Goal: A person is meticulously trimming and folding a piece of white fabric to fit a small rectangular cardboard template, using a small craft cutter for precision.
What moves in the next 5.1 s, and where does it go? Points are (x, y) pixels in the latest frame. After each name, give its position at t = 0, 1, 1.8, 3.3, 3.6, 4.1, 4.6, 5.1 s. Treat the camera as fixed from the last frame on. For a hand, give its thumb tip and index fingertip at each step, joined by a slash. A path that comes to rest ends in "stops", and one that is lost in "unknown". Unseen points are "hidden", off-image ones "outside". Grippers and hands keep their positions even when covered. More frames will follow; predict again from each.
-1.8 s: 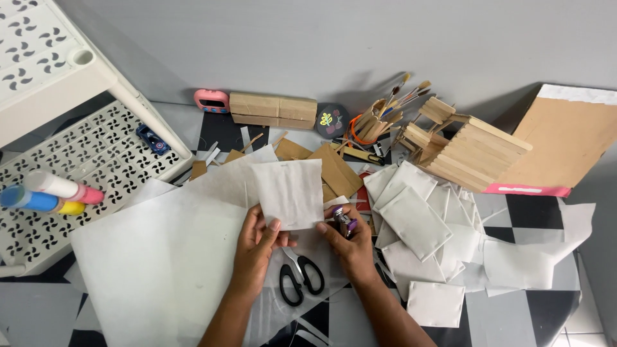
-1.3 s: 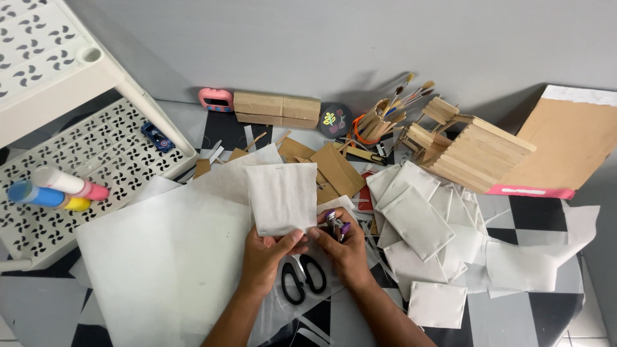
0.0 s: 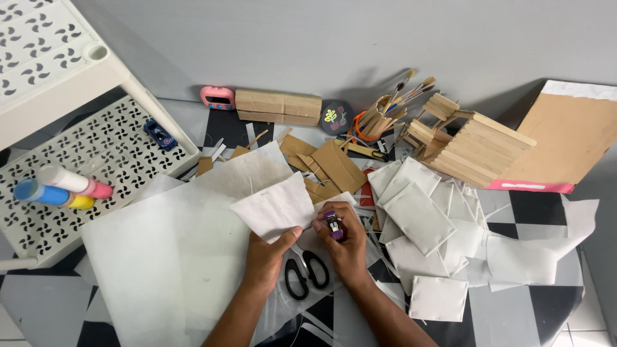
white fabric-covered cardboard rectangle: (277, 207) (276, 204) (278, 214) (281, 186) stops
small purple stapler: (334, 226) (331, 227) (337, 225) (319, 212) stops
left hand: (299, 230)/(290, 207) (301, 228)/(300, 215) (307, 233)/(304, 215) (311, 215)/(294, 180) (311, 216)/(293, 180) (308, 209)/(294, 179) stops
right hand: (314, 223)/(319, 218) (311, 226)/(314, 223) (319, 225)/(318, 225) (317, 216)/(315, 200) stops

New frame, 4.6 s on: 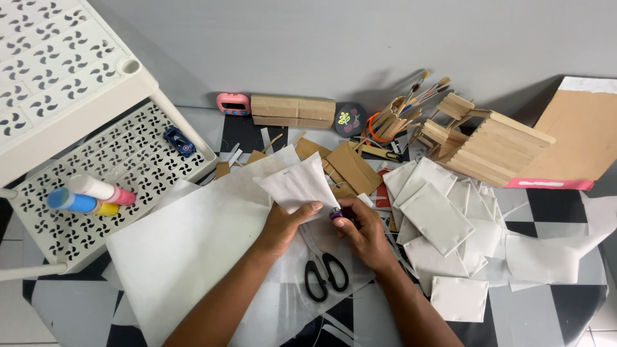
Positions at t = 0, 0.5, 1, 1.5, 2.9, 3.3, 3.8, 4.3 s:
white fabric-covered cardboard rectangle: (298, 186) (298, 186) (302, 186) (336, 201) (332, 196) (341, 204) (334, 250) (336, 251)
small purple stapler: (337, 214) (339, 212) (339, 209) (394, 204) (401, 219) (392, 208) (368, 219) (367, 220)
left hand: (325, 209)/(313, 182) (325, 208)/(313, 182) (322, 201)/(313, 186) (323, 220)/(328, 213) (315, 207)/(330, 215) (326, 225)/(347, 228) (333, 225)/(336, 224) (336, 226)/(331, 224)
right hand: (337, 218)/(331, 203) (338, 215)/(332, 204) (340, 210)/(333, 207) (364, 202)/(379, 188) (374, 205)/(390, 198) (366, 204)/(374, 192) (340, 225)/(350, 202) (340, 216)/(343, 212)

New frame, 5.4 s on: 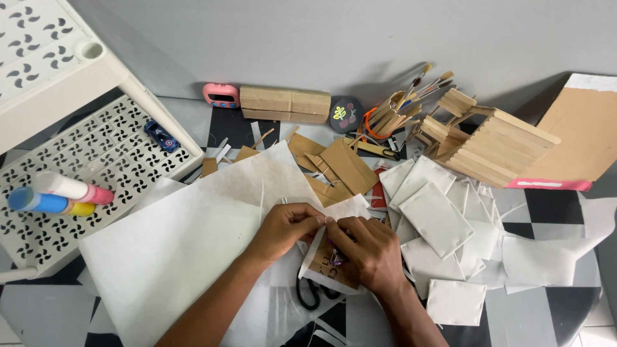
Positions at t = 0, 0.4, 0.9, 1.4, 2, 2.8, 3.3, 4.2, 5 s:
white fabric-covered cardboard rectangle: (329, 260) (355, 202) (330, 215) (337, 247) (343, 244) (347, 242) (340, 228) (331, 221) (324, 215)
small purple stapler: (337, 258) (330, 252) (358, 265) (367, 273) (371, 273) (370, 278) (365, 270) (363, 261) (355, 258)
left hand: (325, 219)/(328, 225) (314, 205)/(322, 192) (333, 238)/(335, 226) (338, 250)/(342, 243) (342, 251)/(344, 242) (344, 243)/(343, 236) (336, 231)/(340, 234) (331, 219)/(328, 223) (332, 221)/(335, 229)
right hand: (339, 229)/(329, 224) (311, 235)/(319, 214) (341, 243)/(341, 236) (350, 248)/(346, 245) (352, 248)/(351, 242) (355, 255)/(359, 249) (349, 249)/(353, 245) (347, 244)/(350, 240) (342, 240)/(345, 235)

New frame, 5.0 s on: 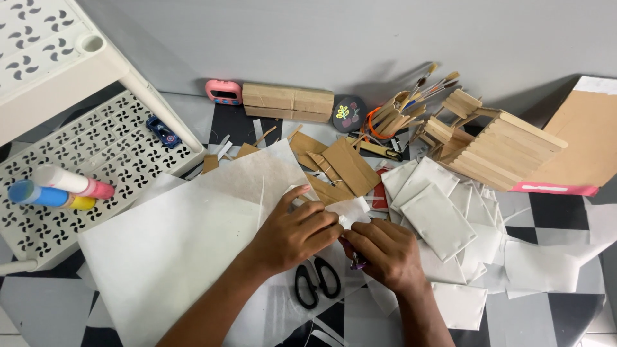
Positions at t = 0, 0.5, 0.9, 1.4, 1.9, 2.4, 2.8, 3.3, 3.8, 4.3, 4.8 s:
white fabric-covered cardboard rectangle: (326, 214) (339, 181) (304, 193) (299, 193) (299, 195) (293, 195) (292, 196) (293, 197) (293, 197) (294, 196) (303, 199)
small purple stapler: (357, 258) (394, 227) (364, 226) (357, 224) (358, 224) (351, 221) (338, 216) (334, 222) (337, 224) (339, 222) (345, 221)
left hand: (334, 220)/(337, 228) (321, 219)/(270, 158) (323, 224)/(315, 182) (328, 223)/(321, 189) (327, 220)/(319, 189) (326, 218)/(319, 190) (326, 219)/(316, 188) (327, 217)/(318, 189) (329, 218)/(322, 192) (328, 220)/(323, 193) (322, 217)/(314, 189)
right hand: (343, 241)/(346, 235) (374, 212)/(374, 226) (339, 217)/(340, 226) (333, 216)/(337, 223) (334, 216)/(336, 219) (349, 224)/(342, 205) (332, 231)/(346, 205) (326, 231)/(339, 210) (329, 233)/(341, 213) (331, 231)/(341, 215) (339, 225)/(347, 218)

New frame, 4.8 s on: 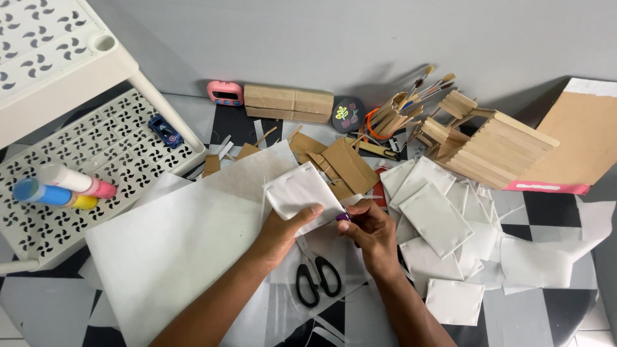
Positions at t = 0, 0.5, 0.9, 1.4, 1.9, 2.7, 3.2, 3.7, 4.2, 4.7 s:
white fabric-covered cardboard rectangle: (303, 198) (301, 208) (292, 191) (323, 192) (312, 190) (329, 198) (327, 237) (342, 279) (327, 267) (326, 260)
small purple stapler: (344, 219) (342, 221) (350, 209) (381, 207) (357, 219) (388, 208) (379, 217) (367, 232) (364, 233) (363, 225)
left hand: (322, 215)/(313, 188) (346, 232)/(334, 206) (317, 206)/(308, 180) (329, 218)/(326, 203) (335, 215)/(322, 192) (250, 181)/(314, 187) (323, 220)/(324, 213) (327, 245)/(341, 234) (337, 245)/(338, 233) (335, 239)/(338, 232)
right hand: (338, 223)/(346, 216) (340, 223)/(343, 211) (352, 217)/(351, 199) (357, 203)/(369, 201) (331, 218)/(346, 211) (372, 201)/(374, 200) (363, 213)/(362, 214) (344, 237)/(348, 237) (342, 237)/(346, 236) (338, 230)/(342, 225)

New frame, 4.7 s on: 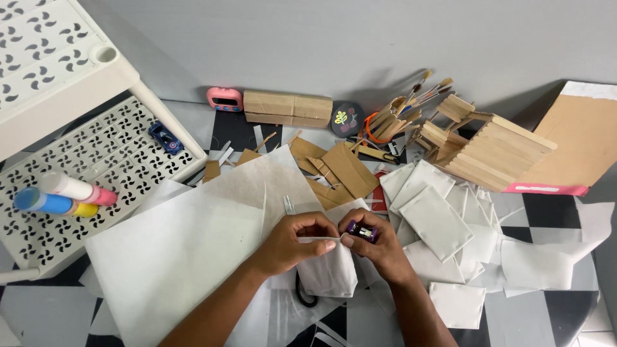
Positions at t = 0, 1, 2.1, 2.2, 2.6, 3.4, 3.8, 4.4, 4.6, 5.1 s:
white fabric-covered cardboard rectangle: (326, 267) (334, 261) (318, 212) (311, 207) (307, 201) (303, 201) (304, 199) (322, 194) (329, 191) (317, 180)
small purple stapler: (362, 230) (366, 241) (376, 253) (377, 247) (369, 232) (355, 232) (359, 232) (342, 253) (343, 253) (352, 233)
left hand: (335, 245)/(338, 238) (339, 238)/(340, 222) (340, 240)/(344, 236) (342, 233)/(341, 235) (341, 229)/(339, 233) (333, 224)/(325, 210) (329, 223)/(313, 196) (333, 224)/(327, 232) (330, 222)/(328, 227) (320, 215)/(316, 224)
right hand: (338, 236)/(342, 231) (336, 241)/(344, 233) (355, 242)/(360, 231) (355, 239)/(353, 241) (347, 230)/(347, 237) (334, 229)/(334, 227) (339, 229)/(343, 230) (337, 242)/(339, 232) (337, 241)/(338, 231) (339, 244)/(348, 219)

